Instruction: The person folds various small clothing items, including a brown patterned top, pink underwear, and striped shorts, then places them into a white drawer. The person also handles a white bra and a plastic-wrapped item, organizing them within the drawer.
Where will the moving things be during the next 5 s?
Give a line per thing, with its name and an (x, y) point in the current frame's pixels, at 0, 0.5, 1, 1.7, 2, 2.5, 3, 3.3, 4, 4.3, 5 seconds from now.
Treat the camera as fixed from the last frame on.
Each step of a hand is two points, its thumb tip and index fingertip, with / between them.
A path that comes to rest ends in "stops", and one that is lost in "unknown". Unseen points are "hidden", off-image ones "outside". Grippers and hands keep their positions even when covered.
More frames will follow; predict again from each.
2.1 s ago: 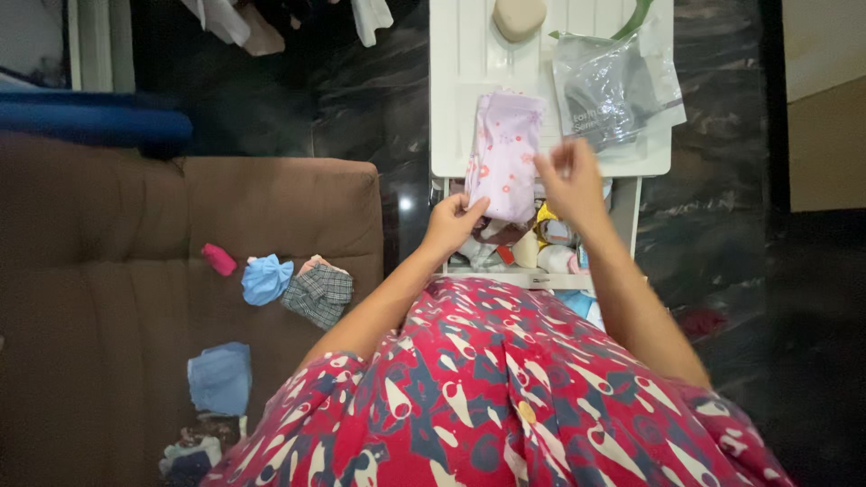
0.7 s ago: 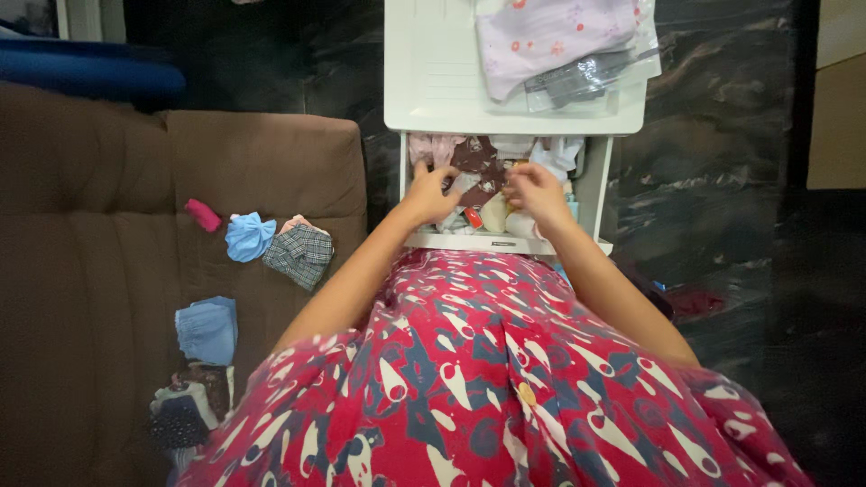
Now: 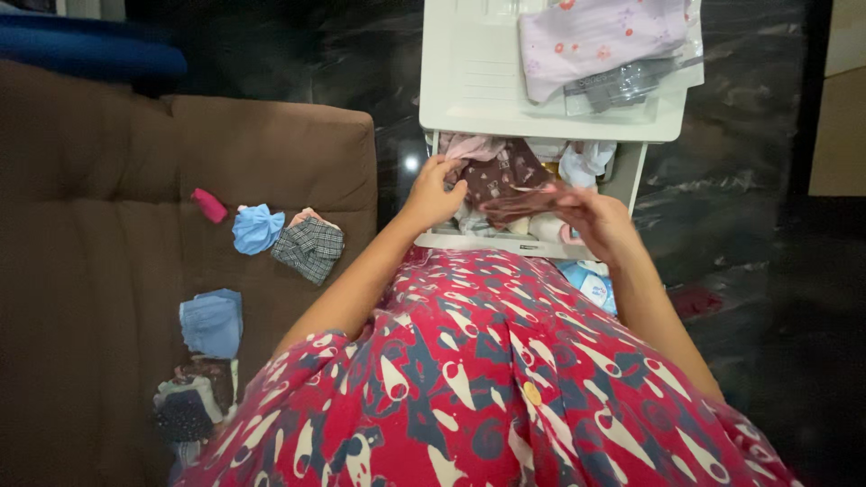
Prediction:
brown patterned baby top: (511, 184) (566, 191) (636, 186) outside (597, 8) outside outside outside (594, 5) outside outside
left hand: (463, 183)/(459, 164) (494, 212)/(486, 191) (549, 190)/(550, 169) outside outside/(514, 13) (479, 49)/(474, 32) (480, 63)/(465, 49) (520, 45)/(512, 17) (541, 35)/(526, 37) (548, 34)/outside (563, 28)/outside
right hand: (579, 188)/(567, 201) (637, 183)/(614, 193) (636, 167)/(616, 165) (690, 6)/outside (497, 108)/(515, 40) (612, 47)/(624, 14) (475, 139)/(505, 52) (513, 81)/(523, 43) (576, 49)/(550, 42) (572, 52)/(570, 34) (705, 26)/outside

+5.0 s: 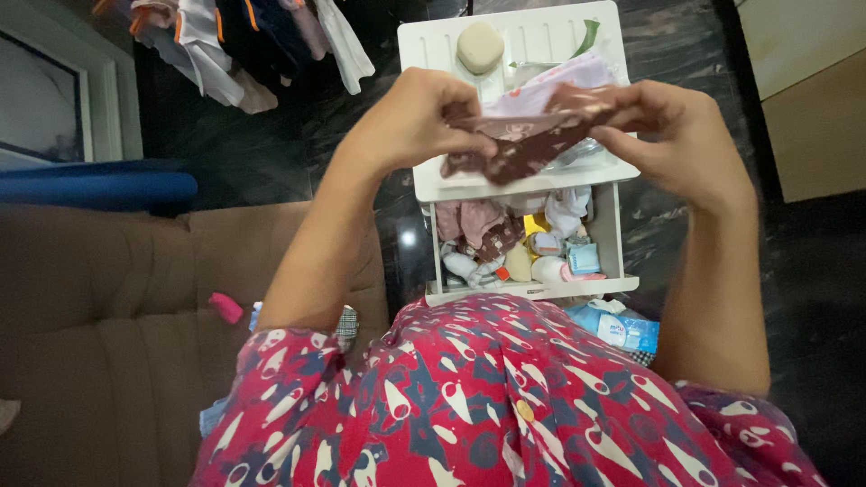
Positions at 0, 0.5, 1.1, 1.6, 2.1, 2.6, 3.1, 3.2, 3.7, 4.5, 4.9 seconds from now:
brown patterned baby top: (530, 138) (507, 167) (490, 143) (489, 147) (487, 145) (486, 139) (486, 144) (487, 143) (484, 149) (548, 66) (473, 139)
left hand: (491, 151)/(462, 128) (450, 88)/(435, 74) (475, 181)/(458, 137) (463, 195)/(438, 139) (471, 194)/(439, 136) (444, 97)/(439, 74) (458, 102)/(453, 80) (456, 100)/(452, 87) (448, 105)/(452, 109) (461, 10)/(448, 2) (388, 123)/(396, 108)
right hand: (600, 137)/(605, 112) (605, 75)/(608, 72) (484, 183)/(489, 145) (533, 188)/(535, 159) (545, 152)/(552, 154) (555, 107)/(565, 93) (545, 100)/(556, 81) (547, 96)/(555, 84) (576, 122)/(573, 117) (562, 142)/(558, 128) (419, 235)/(419, 216)

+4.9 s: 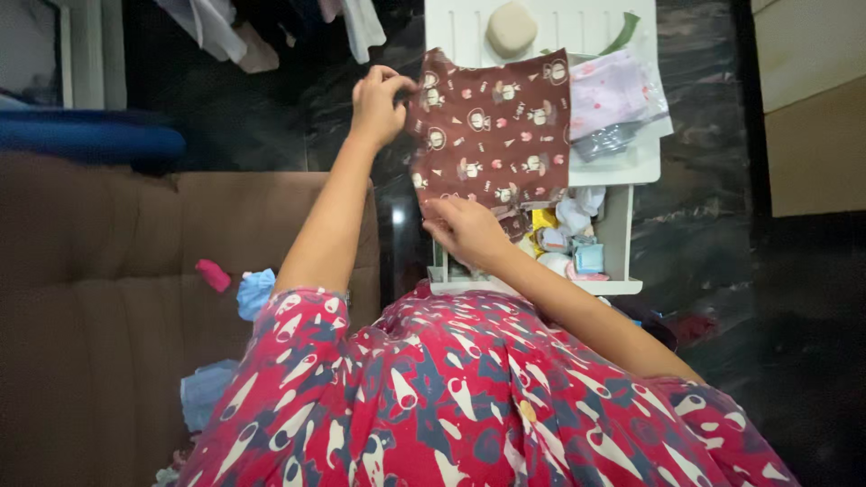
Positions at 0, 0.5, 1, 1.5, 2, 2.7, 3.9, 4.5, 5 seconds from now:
brown patterned baby top: (494, 133) (488, 139) (485, 140) (483, 108) (483, 105) (478, 105) (498, 200) stops
brown patterned baby shorts: (513, 226) (513, 226) (513, 226) (513, 226) (513, 226) (513, 226) (507, 263) (553, 272) (559, 259)
left hand: (402, 105)/(411, 90) (426, 211)/(405, 185) (422, 205)/(398, 185) (401, 146)/(395, 140) (432, 74)/(410, 62) (427, 87)/(425, 76) (437, 227)/(422, 204) (550, 278)/(554, 238) (524, 241)/(548, 223)
right hand: (428, 229)/(430, 208) (557, 202)/(574, 204) (556, 196)/(578, 192) (570, 145)/(579, 142) (552, 67)/(551, 56) (552, 81)/(559, 73) (511, 271)/(524, 257) (562, 284)/(571, 256) (617, 249)/(606, 242)

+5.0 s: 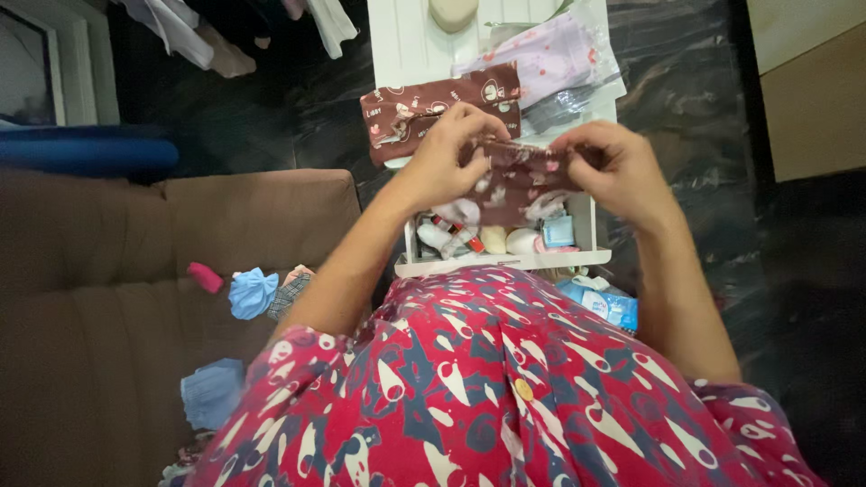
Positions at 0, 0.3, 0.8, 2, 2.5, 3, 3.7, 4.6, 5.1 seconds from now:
brown patterned baby shorts: (520, 180) (526, 147) (524, 106) (506, 134) (507, 137) (510, 130) (505, 160) (506, 158) (474, 166)
left hand: (479, 159)/(499, 135) (463, 139)/(470, 122) (449, 93)/(448, 64) (446, 99)/(450, 84) (448, 105)/(454, 86) (460, 104)/(440, 119) (504, 177)/(497, 147) (484, 179)/(494, 150) (474, 167)/(475, 148)
right hand: (570, 157)/(559, 151) (604, 138)/(595, 133) (624, 119)/(638, 100) (596, 88)/(582, 96) (596, 95)/(585, 105) (562, 117)/(580, 107) (532, 159)/(517, 143) (540, 133)/(530, 117) (532, 153)/(489, 148)

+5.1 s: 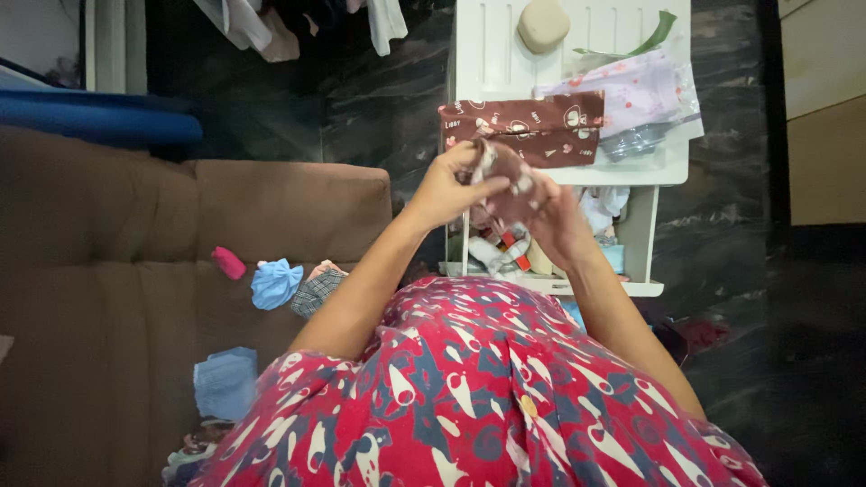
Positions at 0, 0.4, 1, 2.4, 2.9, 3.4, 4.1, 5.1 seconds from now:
brown patterned baby top: (524, 129) (524, 129) (538, 104) (480, 90) (506, 78) (520, 67) (525, 107) (525, 107)
brown patterned baby shorts: (503, 184) (499, 134) (477, 124) hidden hidden hidden hidden hidden
pink baby garment: (494, 218) (494, 218) (494, 218) (494, 218) (494, 218) (494, 218) (533, 194) (585, 228)
left hand: (504, 186)/(507, 167) (479, 127)/(463, 122) (470, 132)/(428, 114) (468, 115)/(451, 116) (491, 75)/(490, 59) (505, 76)/(501, 74) (486, 135)/(474, 102) (477, 220)/(473, 218)
right hand: (565, 180)/(520, 167) (530, 117)/(536, 105) (475, 152)/(483, 112) (454, 165)/(477, 114) (537, 100)/(544, 83) (579, 94)/(581, 87) (517, 214)/(523, 192) (639, 186)/(634, 185)

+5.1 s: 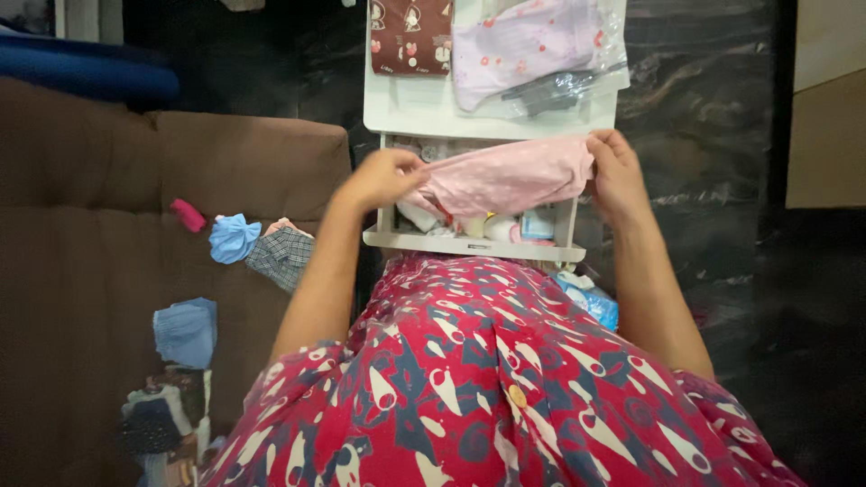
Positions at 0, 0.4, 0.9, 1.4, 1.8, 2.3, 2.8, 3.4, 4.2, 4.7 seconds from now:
pink baby garment: (503, 177) (475, 144) (460, 135) (509, 82) (537, 31) (480, 23) outside outside outside outside
left hand: (426, 177)/(423, 175) (460, 184)/(453, 107) (470, 84)/(470, 70) (518, 166)/(473, 115) (416, 24)/outside (382, 87)/(384, 72) outside (453, 52)/outside outside outside
right hand: (595, 142)/(591, 141) (537, 108)/(522, 107) (545, 145)/(551, 135) (581, 52)/(576, 19) outside (601, 90)/(598, 85) (628, 34)/(609, 24) (486, 79)/(503, 2) (498, 34)/outside (477, 88)/(486, 11)

